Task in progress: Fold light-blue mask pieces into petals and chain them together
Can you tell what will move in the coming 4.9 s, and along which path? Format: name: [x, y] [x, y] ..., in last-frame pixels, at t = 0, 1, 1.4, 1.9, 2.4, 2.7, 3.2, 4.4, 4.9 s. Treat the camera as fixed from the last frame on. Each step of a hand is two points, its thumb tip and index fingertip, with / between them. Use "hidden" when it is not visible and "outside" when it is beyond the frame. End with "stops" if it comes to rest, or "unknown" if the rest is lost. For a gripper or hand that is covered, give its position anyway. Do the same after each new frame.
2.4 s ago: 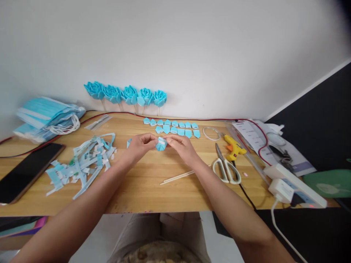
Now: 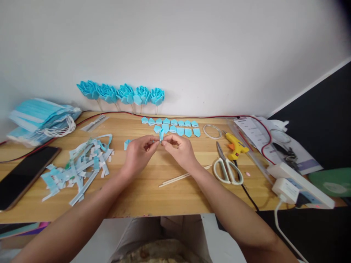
light-blue folded petal: [161, 136] [161, 138] [160, 138] [166, 131] [163, 133] [163, 133] [158, 137] [162, 147] [161, 150]
chain of light-blue petals: [127, 145] [127, 145] [127, 145] [127, 145] [127, 145] [127, 145] [127, 145] [127, 145] [145, 146]
left hand: [158, 142]/[159, 142] [158, 144]/[158, 146] [157, 143]/[157, 146] [125, 124]/[127, 127] [82, 151]/[78, 159] [86, 152]/[87, 149] [159, 150]/[159, 143] [142, 132]/[140, 136] [148, 139]/[147, 140]
right hand: [163, 142]/[163, 144] [163, 144]/[161, 147] [163, 144]/[161, 146] [169, 136]/[169, 138] [167, 138]/[167, 140] [166, 138]/[166, 140] [162, 143]/[164, 146] [167, 140]/[166, 141] [165, 143]/[164, 144]

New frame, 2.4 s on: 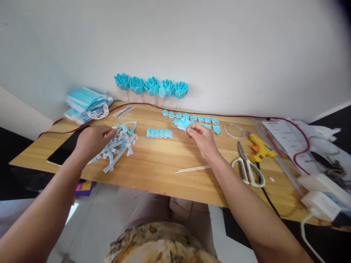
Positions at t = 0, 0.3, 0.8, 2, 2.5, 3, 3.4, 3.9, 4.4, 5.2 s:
light-blue folded petal: [184, 124] [184, 124] [179, 126] [183, 136] [180, 139] [179, 141] [177, 144] [176, 144] [176, 145] [179, 139]
chain of light-blue petals: [160, 133] [160, 133] [160, 133] [160, 133] [167, 133] [162, 131] [163, 136] [162, 136] [163, 137] [172, 127]
left hand: [115, 131]/[111, 138] [118, 133]/[118, 131] [179, 138]/[179, 133] [164, 122]/[161, 126] [167, 130]/[166, 131] [168, 130]/[166, 131] [170, 136]/[170, 137] [170, 136]/[170, 138] [171, 137]/[171, 138] [174, 119]/[174, 119]
right hand: [187, 129]/[187, 132] [186, 130]/[186, 132] [183, 132]/[184, 136] [188, 130]/[186, 131] [185, 133]/[183, 135] [182, 135]/[181, 137] [180, 139]/[179, 141] [179, 140]/[179, 141] [179, 140]/[179, 140] [183, 134]/[184, 133]

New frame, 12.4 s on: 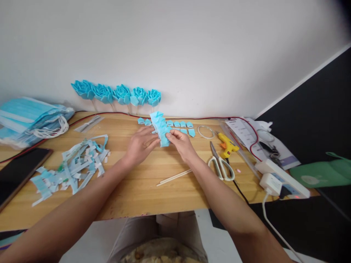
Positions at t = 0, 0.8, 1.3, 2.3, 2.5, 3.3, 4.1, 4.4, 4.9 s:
light-blue folded petal: [165, 143] [163, 145] [164, 148] [163, 151] [163, 152] [159, 156] stops
chain of light-blue petals: [160, 128] [157, 131] [159, 133] [160, 137] [160, 138] [161, 142] [161, 143] stops
left hand: [160, 140]/[164, 139] [154, 132]/[156, 132] [158, 136]/[157, 133] [158, 136]/[156, 142] [158, 135]/[156, 143] [159, 138]/[157, 145] [159, 136]/[157, 141] [158, 135]/[155, 141] [157, 133]/[156, 142]
right hand: [166, 133]/[167, 138] [164, 136]/[165, 139] [168, 132]/[166, 140] [165, 135]/[166, 143] [163, 137]/[163, 140] [161, 140]/[167, 145] [163, 138]/[164, 140] [164, 137]/[166, 143] [166, 134]/[168, 141]

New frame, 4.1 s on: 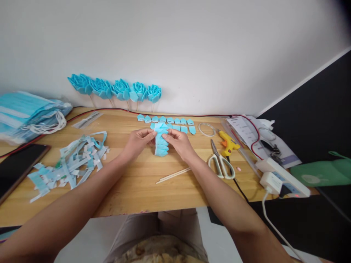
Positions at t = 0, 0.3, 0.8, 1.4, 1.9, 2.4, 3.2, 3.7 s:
light-blue folded petal: [161, 153] [160, 154] [160, 155] [161, 159] [161, 166] [159, 160] [161, 166] [160, 161]
chain of light-blue petals: [161, 140] [160, 141] [161, 143] [162, 146] [163, 152] [161, 146] [163, 153] [161, 146]
left hand: [159, 133]/[157, 139] [158, 132]/[155, 139] [157, 130]/[156, 139] [160, 134]/[156, 139] [163, 139]/[159, 143] [160, 135]/[156, 140] [162, 139]/[159, 143] [159, 135]/[155, 141]
right hand: [163, 135]/[164, 137] [164, 134]/[166, 140] [166, 131]/[169, 138] [166, 132]/[168, 140] [166, 132]/[168, 139] [168, 129]/[166, 137] [165, 132]/[166, 139] [168, 129]/[169, 140]

